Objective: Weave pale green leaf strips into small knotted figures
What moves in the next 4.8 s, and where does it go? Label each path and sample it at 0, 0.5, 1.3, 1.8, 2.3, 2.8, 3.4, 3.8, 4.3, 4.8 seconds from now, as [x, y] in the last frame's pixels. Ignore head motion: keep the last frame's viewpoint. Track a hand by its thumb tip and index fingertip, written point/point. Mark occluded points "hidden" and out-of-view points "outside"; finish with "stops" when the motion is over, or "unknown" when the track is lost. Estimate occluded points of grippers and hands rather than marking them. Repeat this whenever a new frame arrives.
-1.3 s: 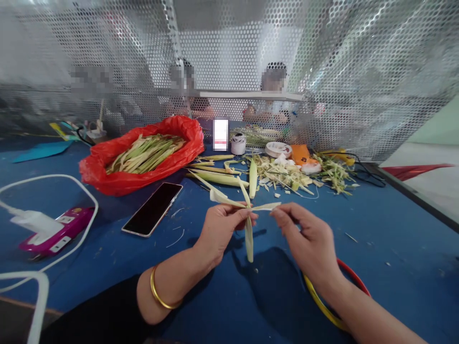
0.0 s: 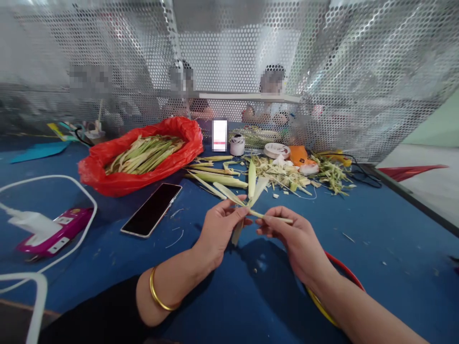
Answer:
pale green woven leaf figure: [248, 209] [261, 232] [257, 218] [251, 212] [259, 216] [262, 222] [249, 210] [251, 214] [256, 218] [260, 220]
left hand: [255, 208]/[249, 200] [269, 241]/[267, 250] [263, 222]/[265, 212] [256, 212]/[254, 206] [261, 219]/[259, 211] [265, 222]/[266, 218] [255, 210]/[250, 206] [260, 213]/[255, 209] [263, 221]/[261, 217] [270, 225]/[266, 217]
right hand: [264, 214]/[268, 220] [259, 225]/[263, 223] [265, 224]/[260, 226] [260, 228]/[250, 223] [262, 223]/[261, 229] [266, 215]/[274, 230] [261, 226]/[260, 224] [263, 231]/[245, 229] [267, 221]/[261, 225] [262, 217]/[270, 230]

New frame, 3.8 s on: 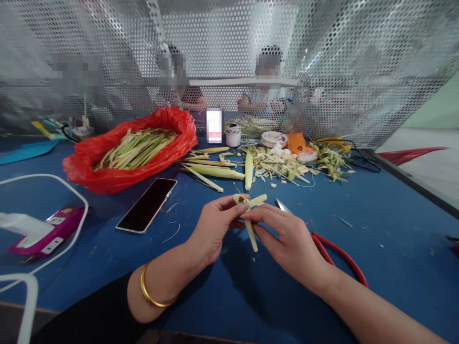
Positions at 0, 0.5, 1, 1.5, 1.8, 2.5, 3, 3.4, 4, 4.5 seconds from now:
pale green woven leaf figure: [246, 205] [252, 209] [256, 211] [250, 205] [248, 205] [249, 204] [253, 207] [253, 207] [253, 210] [255, 216]
left hand: [255, 204]/[251, 200] [258, 212]/[257, 207] [266, 215]/[262, 207] [256, 206]/[253, 203] [252, 205]/[250, 200] [251, 204]/[247, 200] [257, 211]/[251, 208] [256, 211]/[249, 207] [256, 214]/[253, 211] [257, 221]/[254, 216]
right hand: [259, 221]/[241, 221] [263, 212]/[257, 216] [258, 207]/[266, 221] [259, 214]/[260, 222] [257, 217]/[253, 223] [263, 208]/[254, 204] [264, 204]/[265, 206] [266, 208]/[263, 214] [266, 210]/[254, 211] [263, 211]/[255, 203]

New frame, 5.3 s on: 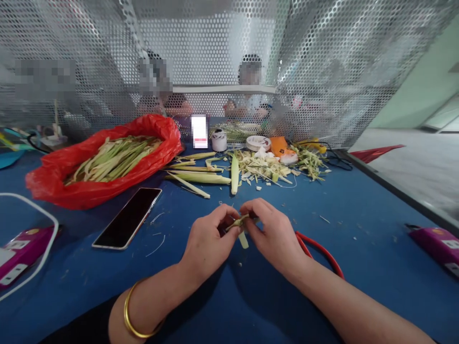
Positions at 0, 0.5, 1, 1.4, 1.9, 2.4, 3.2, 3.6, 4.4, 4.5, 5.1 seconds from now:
pale green woven leaf figure: [240, 224] [241, 213] [238, 197] [235, 202] [237, 203] [240, 204] [243, 206] [245, 209] [246, 213] [246, 215] [241, 209]
left hand: [238, 227]/[238, 224] [234, 216]/[240, 214] [229, 202]/[239, 201] [229, 209]/[237, 211] [229, 210]/[238, 209] [235, 206]/[238, 207] [244, 209]/[240, 206] [250, 212]/[244, 213] [253, 215]/[251, 226] [254, 219]/[252, 227] [251, 213]/[251, 216]
right hand: [249, 218]/[242, 217] [250, 206]/[244, 208] [245, 193]/[242, 199] [242, 195]/[232, 198] [245, 196]/[240, 199] [243, 189]/[239, 192] [239, 192]/[238, 194] [241, 190]/[239, 192] [240, 188]/[239, 189] [239, 188]/[238, 189] [239, 194]/[250, 206]

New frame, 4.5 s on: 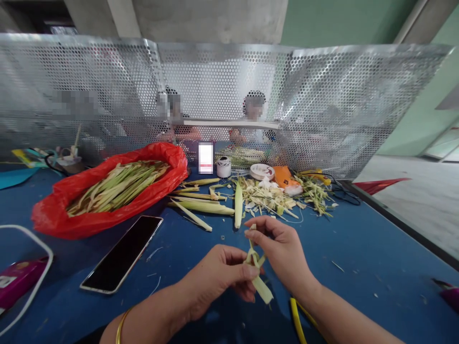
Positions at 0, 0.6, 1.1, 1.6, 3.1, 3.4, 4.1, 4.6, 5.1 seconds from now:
pale green woven leaf figure: [255, 264] [249, 255] [236, 239] [239, 236] [239, 238] [237, 236] [236, 241] [234, 237] [247, 260]
left hand: [263, 271]/[260, 279] [260, 263]/[259, 263] [245, 236]/[247, 237] [252, 246]/[251, 241] [247, 242]/[244, 236] [245, 242]/[244, 232] [245, 241]/[239, 234] [242, 235]/[235, 230] [254, 259]/[251, 259]
right hand: [247, 230]/[245, 229] [247, 239]/[258, 251] [262, 228]/[263, 235] [240, 247]/[240, 259] [237, 256]/[242, 276] [250, 236]/[254, 240] [249, 247]/[252, 259] [255, 234]/[257, 245] [251, 238]/[257, 251]

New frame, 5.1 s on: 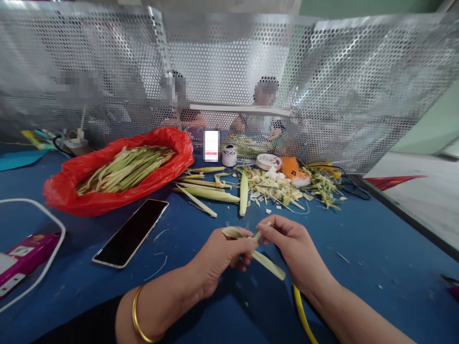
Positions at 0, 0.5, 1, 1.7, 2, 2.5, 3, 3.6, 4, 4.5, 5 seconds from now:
pale green woven leaf figure: [252, 245] [252, 254] [258, 257] [257, 259] [257, 251] [254, 250] [253, 248] [251, 240] [242, 230] [241, 222] [244, 224]
left hand: [258, 244]/[256, 244] [265, 271]/[256, 257] [266, 252]/[268, 261] [266, 265]/[264, 268] [268, 253]/[261, 261] [264, 248]/[264, 253] [271, 255]/[258, 253] [267, 237]/[256, 247] [260, 232]/[250, 235] [252, 222]/[248, 226] [255, 231]/[249, 222]
right hand: [257, 223]/[262, 236] [250, 243]/[255, 253] [249, 235]/[257, 248] [251, 236]/[257, 248] [257, 222]/[258, 228] [254, 228]/[260, 240] [256, 224]/[262, 239] [259, 216]/[261, 232] [257, 233]/[254, 240] [263, 226]/[258, 222] [244, 244]/[244, 261]

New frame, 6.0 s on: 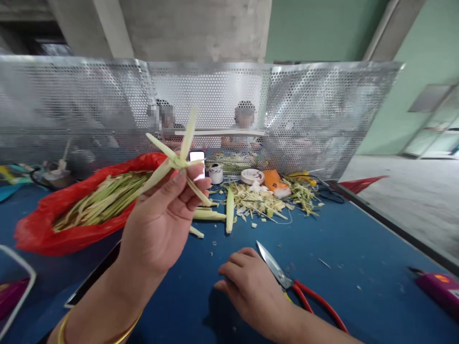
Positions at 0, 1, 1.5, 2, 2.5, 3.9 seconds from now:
pale green woven leaf figure: [179, 163] [238, 262] [230, 244] [234, 251] [233, 252] [240, 273]
left hand: [184, 173]/[186, 162] [246, 260]/[242, 265] [236, 248]/[233, 245] [240, 254]/[239, 258] [235, 254]/[237, 245] [248, 274]/[246, 274]
right hand: [218, 280]/[221, 283] [242, 247]/[247, 257] [242, 247]/[235, 265] [231, 269]/[230, 281] [250, 252]/[252, 261] [243, 249]/[247, 260]

